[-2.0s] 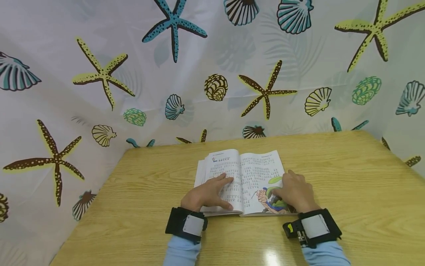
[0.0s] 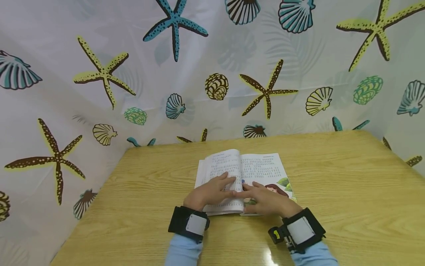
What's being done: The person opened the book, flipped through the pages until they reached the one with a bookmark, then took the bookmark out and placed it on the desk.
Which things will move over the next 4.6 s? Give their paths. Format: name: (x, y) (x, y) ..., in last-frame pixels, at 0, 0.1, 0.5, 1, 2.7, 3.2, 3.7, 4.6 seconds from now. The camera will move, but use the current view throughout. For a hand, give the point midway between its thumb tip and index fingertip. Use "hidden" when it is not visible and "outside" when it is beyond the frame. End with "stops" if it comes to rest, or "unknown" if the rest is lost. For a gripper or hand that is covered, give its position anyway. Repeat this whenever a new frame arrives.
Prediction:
right hand: (237, 199) (237, 199) (252, 191) (280, 185) (237, 197) (238, 196) (270, 185) (270, 186)

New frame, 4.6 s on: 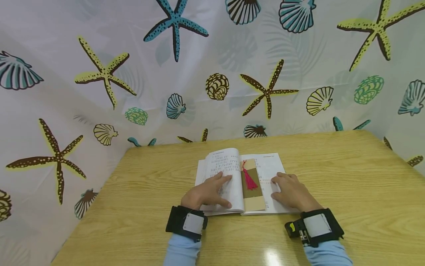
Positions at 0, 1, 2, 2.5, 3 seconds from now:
brown bookmark with red tassel: (252, 184) (251, 184) (318, 177) stops
right hand: (270, 186) (260, 193) (332, 186) (329, 182) (273, 188)

